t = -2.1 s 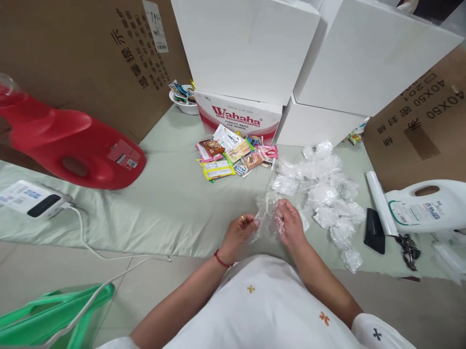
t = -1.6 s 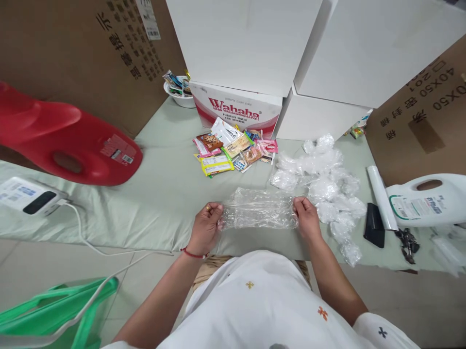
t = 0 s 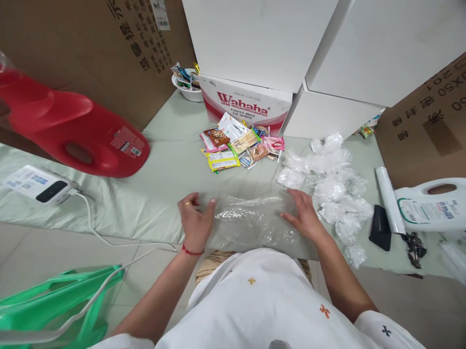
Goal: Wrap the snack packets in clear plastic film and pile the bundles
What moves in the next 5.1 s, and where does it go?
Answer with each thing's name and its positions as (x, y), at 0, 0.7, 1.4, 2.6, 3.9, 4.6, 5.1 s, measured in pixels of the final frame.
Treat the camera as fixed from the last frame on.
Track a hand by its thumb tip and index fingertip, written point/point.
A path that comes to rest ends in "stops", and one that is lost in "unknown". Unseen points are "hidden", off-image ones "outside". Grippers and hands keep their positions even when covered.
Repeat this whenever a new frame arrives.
clear plastic film sheet: (251, 219) (263, 214) (261, 227) (260, 211) (259, 218) stops
left hand: (216, 200)/(204, 198) (231, 245)/(245, 234) (231, 244)/(243, 232) (228, 195)/(232, 187) (248, 200)/(245, 183) stops
right hand: (280, 211)/(285, 192) (267, 179)/(268, 182) (243, 198)/(241, 193) (278, 240)/(272, 221) (259, 156)/(253, 150) (227, 168)/(220, 152) (209, 136)/(207, 130)

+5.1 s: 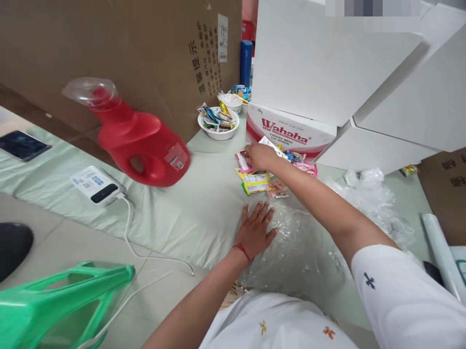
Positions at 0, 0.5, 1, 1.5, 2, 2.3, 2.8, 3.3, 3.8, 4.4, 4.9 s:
clear plastic film sheet: (291, 247) (291, 247) (291, 247) (291, 247) (291, 247) (291, 247) (291, 247) (291, 247) (291, 247) (291, 247) (280, 252)
white plastic bowl: (218, 125) (224, 135) (245, 163) (371, 132) (442, 212) (406, 193) stops
bunch of assorted snack packets: (217, 116) (223, 129) (253, 150) (273, 168) stops
yellow snack packets: hidden hidden hidden (285, 164) (285, 164) (285, 164) (285, 164) (276, 160) (284, 171) (280, 241) (292, 241)
left hand: (277, 229)/(276, 210) (276, 229)/(274, 210) (276, 229)/(274, 212) (275, 228)/(274, 210) (275, 225)/(275, 208) (275, 226)/(275, 208) (277, 227)/(276, 209) (276, 227)/(276, 209) (276, 228)/(276, 210) (265, 216)/(269, 202) (285, 255)/(294, 243)
right hand: (250, 157)/(247, 151) (229, 146)/(225, 148) (261, 177)/(260, 179) (374, 169)/(378, 171) (441, 223)/(439, 219) (411, 203)/(405, 197) (301, 176)/(299, 172) (272, 169)/(286, 155) (283, 185)/(292, 164) (284, 260)/(278, 229) (318, 286)/(310, 279)

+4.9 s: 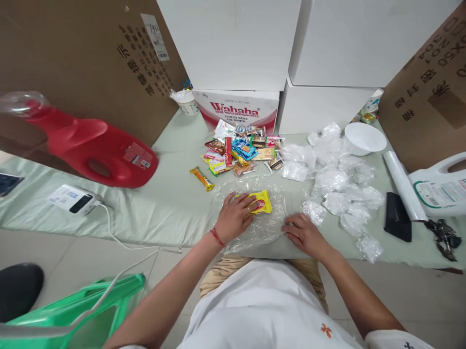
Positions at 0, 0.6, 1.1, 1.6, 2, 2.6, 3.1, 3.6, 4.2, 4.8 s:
clear plastic film sheet: (253, 217) (255, 221) (248, 198) (243, 194) (241, 197) (248, 206) (264, 206) (268, 212) (260, 209) (258, 210)
left hand: (254, 216)/(262, 205) (236, 252)/(242, 234) (217, 200)/(214, 196) (248, 210)/(257, 203) (247, 212)/(258, 206) (214, 187)/(215, 190) (252, 200)/(254, 203) (256, 210)/(263, 204) (255, 217)/(265, 212) (259, 212)/(256, 206)
right hand: (288, 234)/(281, 231) (290, 224)/(283, 222) (280, 188)/(279, 189) (255, 177)/(256, 169) (248, 188)/(248, 190) (249, 218)/(242, 214) (251, 221)/(245, 220) (287, 218)/(275, 211) (261, 208)/(260, 207) (263, 214)/(260, 210)

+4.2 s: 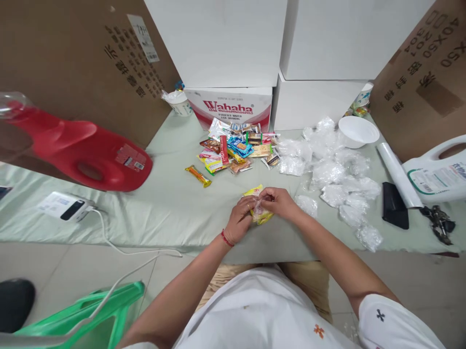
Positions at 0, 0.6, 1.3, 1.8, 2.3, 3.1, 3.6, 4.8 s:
clear plastic film sheet: (258, 205) (257, 206) (281, 205) (364, 173) (359, 129) stops
yellow snack packets: (258, 204) (256, 204) (282, 205) (366, 174) (357, 129) stops
clear plastic film sheet: (307, 206) (307, 206) (307, 206) (307, 206) (307, 206) (307, 211) (291, 195) (288, 197)
left hand: (254, 213)/(264, 207) (257, 208)/(254, 201) (272, 213)/(279, 209) (263, 225)/(275, 215) (254, 227)/(264, 219) (298, 209)/(287, 213) (262, 197)/(262, 210) (258, 201)/(260, 209)
right hand: (260, 203)/(258, 202) (262, 209)/(258, 206) (299, 201)/(284, 201) (377, 174)/(381, 170) (359, 115)/(364, 119) (318, 203)/(317, 208) (301, 205)/(299, 199) (313, 193)/(310, 193)

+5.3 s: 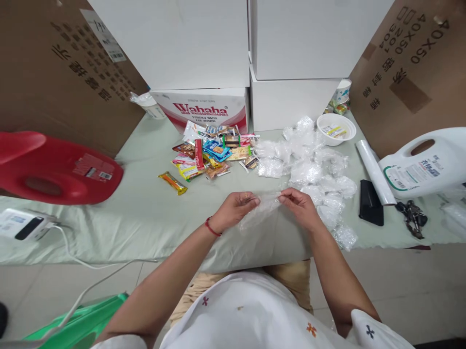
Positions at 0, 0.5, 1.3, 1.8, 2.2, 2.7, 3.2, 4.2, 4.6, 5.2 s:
clear plastic film sheet: (262, 207) (250, 201) (250, 211) (267, 216) (247, 211) (237, 208) (255, 211) (258, 227) (263, 232) (261, 234)
left hand: (262, 200)/(254, 209) (241, 192)/(248, 207) (223, 212)/(228, 205) (236, 227)/(235, 225) (232, 215)/(229, 218) (230, 217)/(226, 220) (210, 208)/(208, 211) (242, 226)/(249, 217) (223, 217)/(226, 202) (245, 215)/(254, 204)
right hand: (279, 198)/(278, 199) (248, 218)/(249, 209) (290, 209)/(292, 213) (304, 196)/(309, 199) (270, 212)/(272, 192) (250, 200)/(245, 195) (300, 222)/(295, 227) (249, 258)/(248, 263) unknown

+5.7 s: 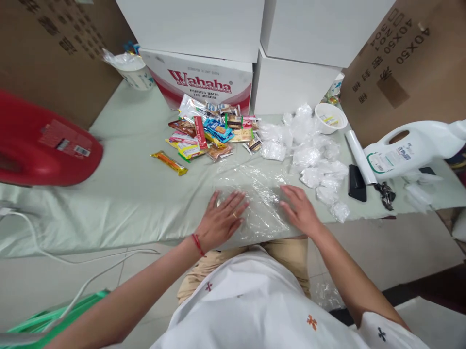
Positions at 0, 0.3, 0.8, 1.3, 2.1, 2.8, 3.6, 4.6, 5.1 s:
clear plastic film sheet: (255, 199) (242, 204) (238, 202) (235, 203) (235, 203) (235, 203) (235, 203) (229, 206) (230, 182)
brown and white snack packet: (253, 145) (253, 145) (253, 145) (253, 145) (255, 141) (238, 188) stops
brown snack packet with green ends: (234, 121) (234, 121) (234, 121) (234, 121) (234, 121) (242, 124) (235, 119) (231, 195) (231, 195)
left hand: (239, 216)/(249, 200) (215, 237)/(220, 215) (224, 188)/(227, 174) (224, 188)/(225, 174) (223, 188)/(225, 174) (223, 188)/(225, 174) (223, 188)/(225, 174) (203, 202)/(206, 184) (195, 187)/(190, 181)
right hand: (284, 205)/(279, 191) (257, 181)/(254, 171) (285, 230)/(276, 217) (260, 174)/(254, 167) (257, 153)/(251, 135) (250, 127)/(259, 124) (236, 133)/(239, 124) (262, 234)/(256, 212) (267, 176)/(265, 174)

